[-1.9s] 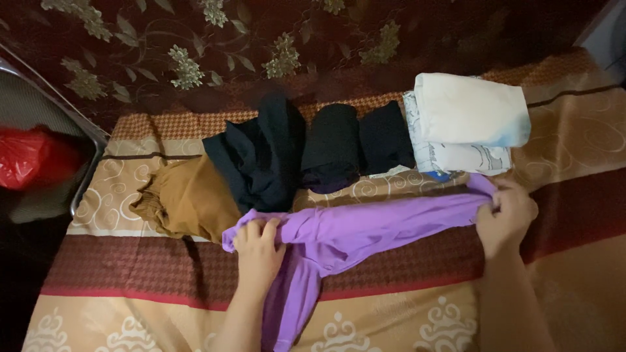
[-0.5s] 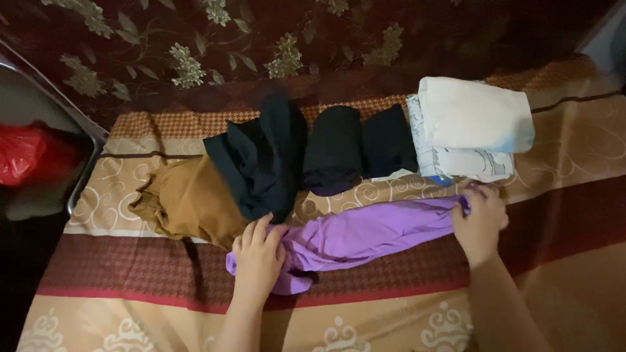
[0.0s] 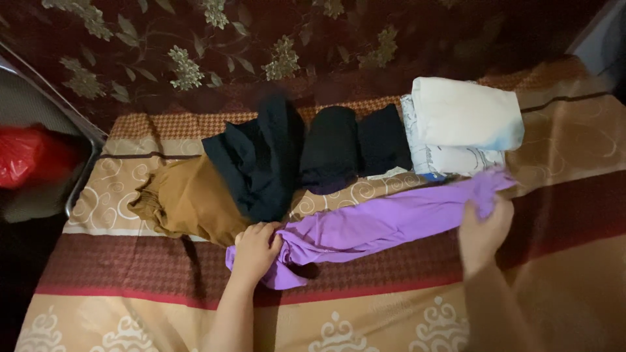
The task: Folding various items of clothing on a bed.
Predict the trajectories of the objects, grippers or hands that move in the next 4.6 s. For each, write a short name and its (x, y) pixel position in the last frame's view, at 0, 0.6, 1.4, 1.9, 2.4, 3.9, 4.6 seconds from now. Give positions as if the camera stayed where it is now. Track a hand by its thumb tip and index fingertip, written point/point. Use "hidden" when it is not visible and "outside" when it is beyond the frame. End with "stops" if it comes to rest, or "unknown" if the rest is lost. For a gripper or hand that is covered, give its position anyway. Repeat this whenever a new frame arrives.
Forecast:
purple shirt: (362, 229) (328, 238) (404, 221) (365, 227) (362, 229) (359, 229) (357, 231)
left hand: (279, 236)/(278, 224) (280, 235)/(277, 223) (284, 230)/(280, 211) (311, 246)/(306, 219) (324, 262)/(328, 232) (322, 256)/(318, 232) (305, 236)/(300, 233)
right hand: (470, 201)/(488, 195) (396, 216)/(408, 199) (480, 198)/(489, 187) (358, 269)/(344, 241) (388, 234)/(395, 204) (359, 274)/(340, 253) (368, 254)/(352, 234)

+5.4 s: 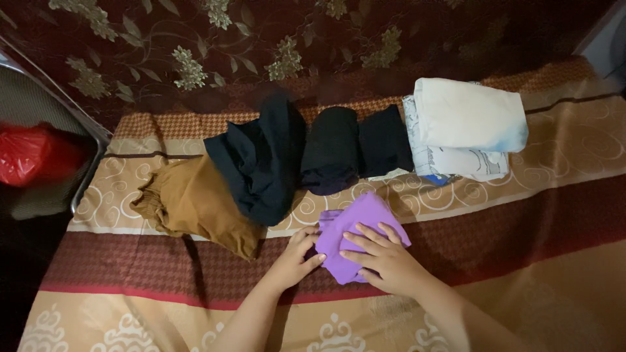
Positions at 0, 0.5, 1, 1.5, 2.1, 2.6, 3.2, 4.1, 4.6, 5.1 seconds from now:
left hand: (325, 259)/(325, 242) (324, 259)/(324, 243) (324, 259)/(324, 243) (323, 256)/(322, 241) (325, 255)/(320, 241) (325, 257)/(321, 245) (324, 262)/(319, 247) (325, 263)/(317, 253) stops
right hand: (361, 273)/(342, 254) (360, 274)/(342, 255) (362, 273)/(343, 254) (364, 270)/(347, 254) (374, 240)/(379, 208) (375, 239)/(382, 207) (383, 230)/(385, 207) stops

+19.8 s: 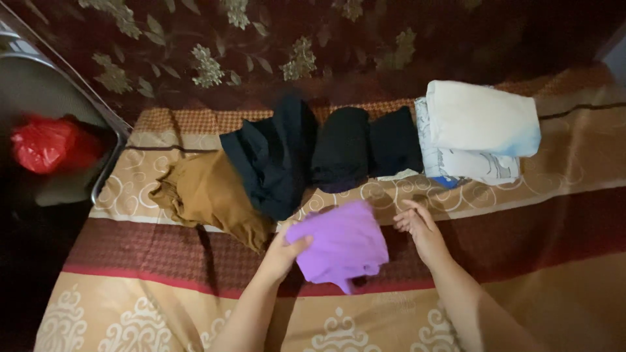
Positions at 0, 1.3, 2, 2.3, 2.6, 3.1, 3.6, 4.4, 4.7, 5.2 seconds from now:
purple shirt: (339, 244) (283, 144) stops
white shirt with blue and yellow print: (482, 118) (482, 118) (499, 148) (407, 216) (369, 225) (373, 231) (394, 244) (390, 241) (390, 242) (368, 233)
left hand: (311, 241)/(306, 232) (302, 238)/(299, 232) (305, 237)/(305, 233) (307, 239)/(307, 234) (292, 234)/(303, 226) (301, 236)/(305, 226) (312, 273)/(319, 246) (324, 259)/(322, 248) (316, 250)/(312, 239) (258, 229)/(253, 215)
right hand: (409, 211)/(402, 202) (467, 163)/(483, 141) (543, 142)/(541, 125) (552, 111)/(533, 99) (428, 113)/(413, 107) (437, 211)/(435, 205) (445, 223)/(456, 197) (421, 230)/(415, 213) (464, 213)/(465, 196) (473, 201)/(473, 193)

